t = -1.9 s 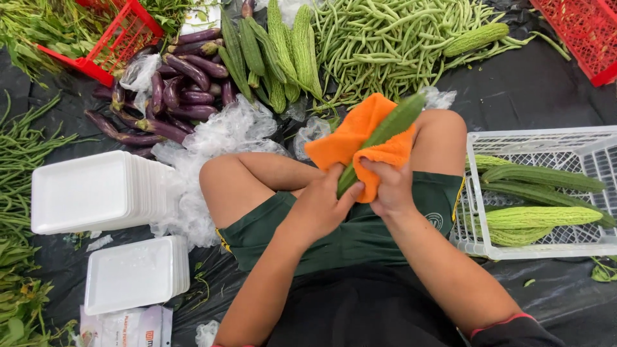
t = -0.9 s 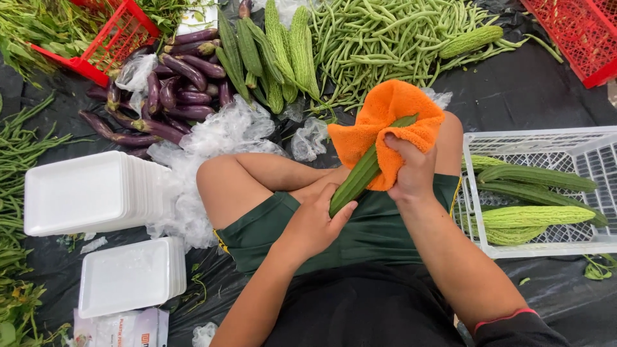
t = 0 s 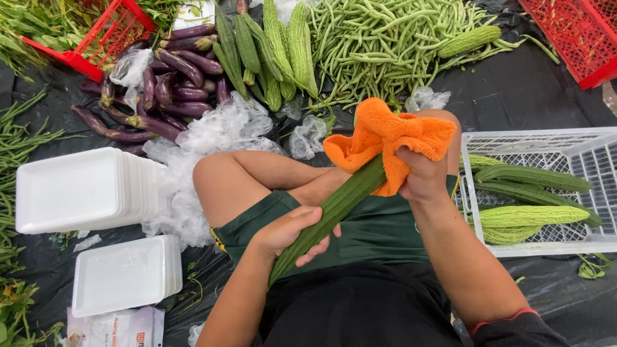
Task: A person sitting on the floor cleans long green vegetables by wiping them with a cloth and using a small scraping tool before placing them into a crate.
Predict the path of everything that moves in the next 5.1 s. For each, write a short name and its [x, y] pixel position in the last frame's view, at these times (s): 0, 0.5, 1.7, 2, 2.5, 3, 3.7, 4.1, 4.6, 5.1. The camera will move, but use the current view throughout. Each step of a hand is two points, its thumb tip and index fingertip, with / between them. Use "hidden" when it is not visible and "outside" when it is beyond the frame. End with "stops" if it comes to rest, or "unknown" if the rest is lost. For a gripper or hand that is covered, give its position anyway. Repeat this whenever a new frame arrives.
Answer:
orange cloth: [390, 140] [385, 138] [408, 152] [387, 160] [404, 155] [409, 165] [441, 125] [390, 147] [424, 137] [337, 186]
long dark green ridged gourd: [337, 205] [343, 192] [348, 214] [342, 215] [341, 212] [337, 217] [312, 193] [347, 191] [299, 159] [306, 169]
left hand: [318, 205]/[336, 231] [332, 209]/[337, 201] [338, 248]/[334, 245] [349, 232]/[349, 227] [335, 224]/[344, 220] [334, 226]/[336, 234] [314, 198]/[322, 188] [356, 220]/[345, 194] [321, 174]/[314, 161] [339, 171]/[319, 130]
right hand: [399, 150]/[405, 120] [376, 140]/[391, 143] [405, 158]/[430, 131] [391, 165]/[415, 139] [402, 171]/[425, 144] [407, 161]/[420, 148] [491, 143]/[472, 114] [383, 158]/[401, 159] [447, 166]/[442, 151] [321, 220]/[323, 169]

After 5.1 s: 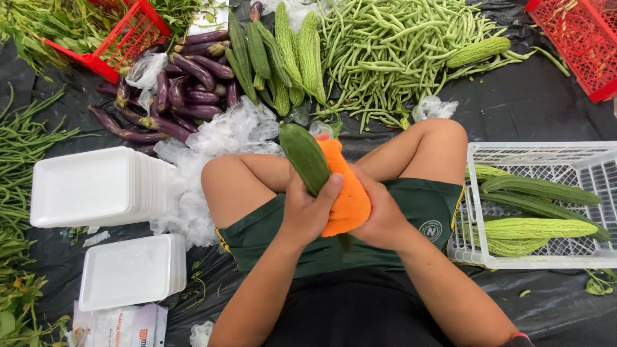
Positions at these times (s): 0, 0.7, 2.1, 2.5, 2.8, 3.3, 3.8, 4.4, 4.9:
orange cloth: [342, 191] [347, 221] [347, 222] [303, 185] [313, 186] [313, 186] [313, 186] [318, 181] [322, 185]
long dark green ridged gourd: [314, 173] [179, 169] [191, 177] [202, 182] [214, 181] [276, 175] [359, 167] [554, 206] [544, 209]
left hand: [347, 176]/[329, 135] [141, 161]/[171, 151] [125, 157]/[145, 152] [135, 159]/[155, 158] [150, 152]/[175, 141] [244, 130]/[243, 130] [301, 142]/[301, 125] [336, 186]/[329, 176] [342, 187]/[335, 179]
right hand: [327, 224]/[331, 174] [343, 224]/[343, 198] [340, 223]/[335, 201] [310, 224]/[307, 174] [324, 192]/[312, 179] [312, 205]/[325, 231] [362, 178]/[355, 199] [545, 192]/[587, 206] [524, 199]/[541, 199]

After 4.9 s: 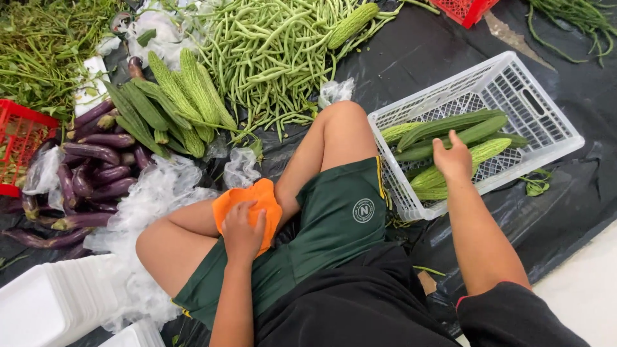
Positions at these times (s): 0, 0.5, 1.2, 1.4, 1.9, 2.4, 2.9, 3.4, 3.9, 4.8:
orange cloth: [249, 212] [257, 209] [230, 124] [246, 150] [242, 159] [244, 158] [243, 158] [249, 159] [244, 170] [251, 158]
short dark green ridged gourd: [145, 106] [145, 106] [145, 106] [145, 106] [145, 106] [155, 126] [213, 182] [217, 187] [262, 185] [257, 192]
left hand: [264, 208]/[257, 202] [242, 202]/[246, 206] [215, 105]/[221, 111] [171, 108]/[175, 110] [162, 112]/[149, 119] [151, 119]/[144, 127] [192, 179]/[202, 159] [173, 172]/[204, 165] [237, 172]/[249, 179] [224, 165]/[239, 179]
right hand: [435, 140]/[451, 132] [438, 147]/[448, 135] [219, 147]/[222, 100] [241, 157]/[241, 135] [245, 167]/[231, 139] [244, 166]/[234, 138] [248, 161]/[233, 140] [256, 152]/[263, 162] [237, 168]/[240, 163] [240, 160]/[240, 153]

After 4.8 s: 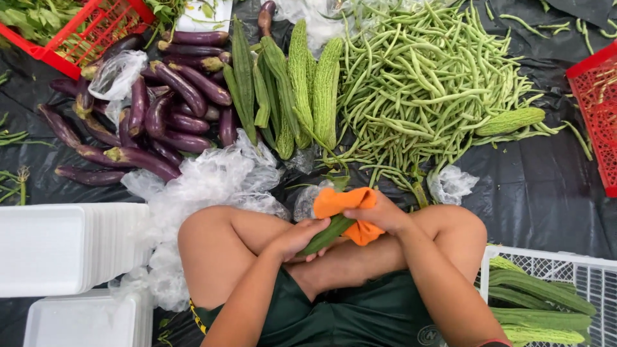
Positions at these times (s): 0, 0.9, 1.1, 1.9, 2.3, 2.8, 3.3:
orange cloth: [349, 212] [360, 185] [339, 207] [355, 199] [319, 211] [321, 206] [322, 212]
short dark green ridged gourd: [328, 234] [319, 201] [334, 207] [321, 215] [314, 214] stops
left hand: [330, 217]/[333, 235] [311, 201]/[323, 200] [334, 224]/[334, 214] [338, 229]/[331, 218] [330, 223]/[322, 211] [305, 200]/[305, 193] [307, 202]/[301, 197]
right hand: [344, 217]/[343, 202] [393, 178]/[373, 181] [325, 218]/[329, 193] [368, 197]/[364, 206] [320, 225]/[316, 202] [316, 231]/[322, 195] [319, 232]/[320, 204]

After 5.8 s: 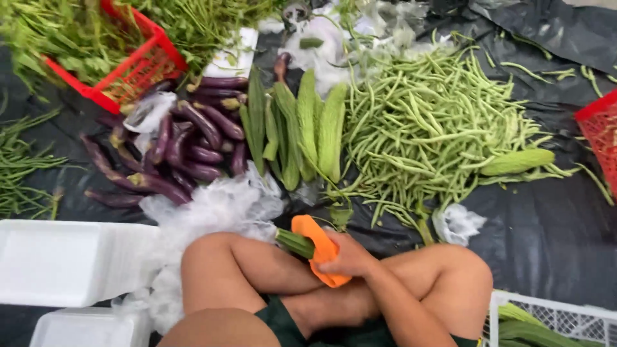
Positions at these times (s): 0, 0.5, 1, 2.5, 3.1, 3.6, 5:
orange cloth: [321, 249] [318, 245] [327, 231] [326, 233] [332, 231] [334, 230] [325, 225]
short dark green ridged gourd: [303, 246] [300, 243] [311, 224] [309, 228] [302, 224] [303, 224] [307, 222]
right hand: [319, 268]/[315, 246] [317, 262]/[313, 243] [318, 249]/[320, 232] [316, 254]/[318, 233] [325, 231]/[333, 238] [327, 228]/[335, 238] [322, 252]/[320, 234]

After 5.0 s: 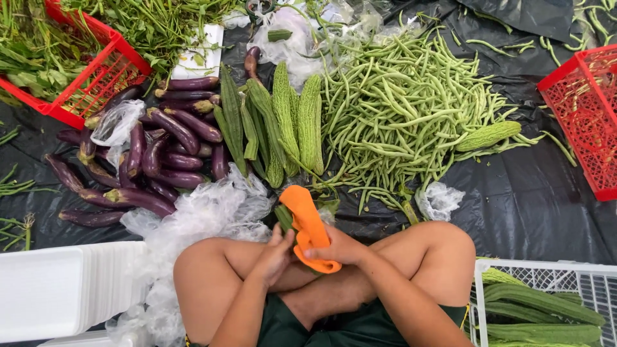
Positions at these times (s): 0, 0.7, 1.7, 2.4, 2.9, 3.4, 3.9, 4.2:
orange cloth: [309, 227] [319, 231] [314, 243] [329, 218] [319, 247] [320, 225] [290, 234] [318, 224]
short dark green ridged gourd: [291, 227] [280, 227] [284, 229] [279, 228] [288, 235] [263, 236] [286, 265] [296, 262]
left hand: [291, 232]/[293, 217] [271, 222]/[270, 217] [279, 226]/[280, 216] [272, 228]/[268, 222] [289, 236]/[286, 224] [244, 220]/[262, 213] [293, 229]/[303, 236] [300, 234]/[312, 254]
right hand: [309, 256]/[305, 236] [313, 237]/[320, 233] [309, 259]/[309, 244] [324, 220]/[331, 213] [311, 262]/[307, 247] [322, 233]/[323, 223] [304, 270]/[294, 238] [316, 243]/[316, 224]

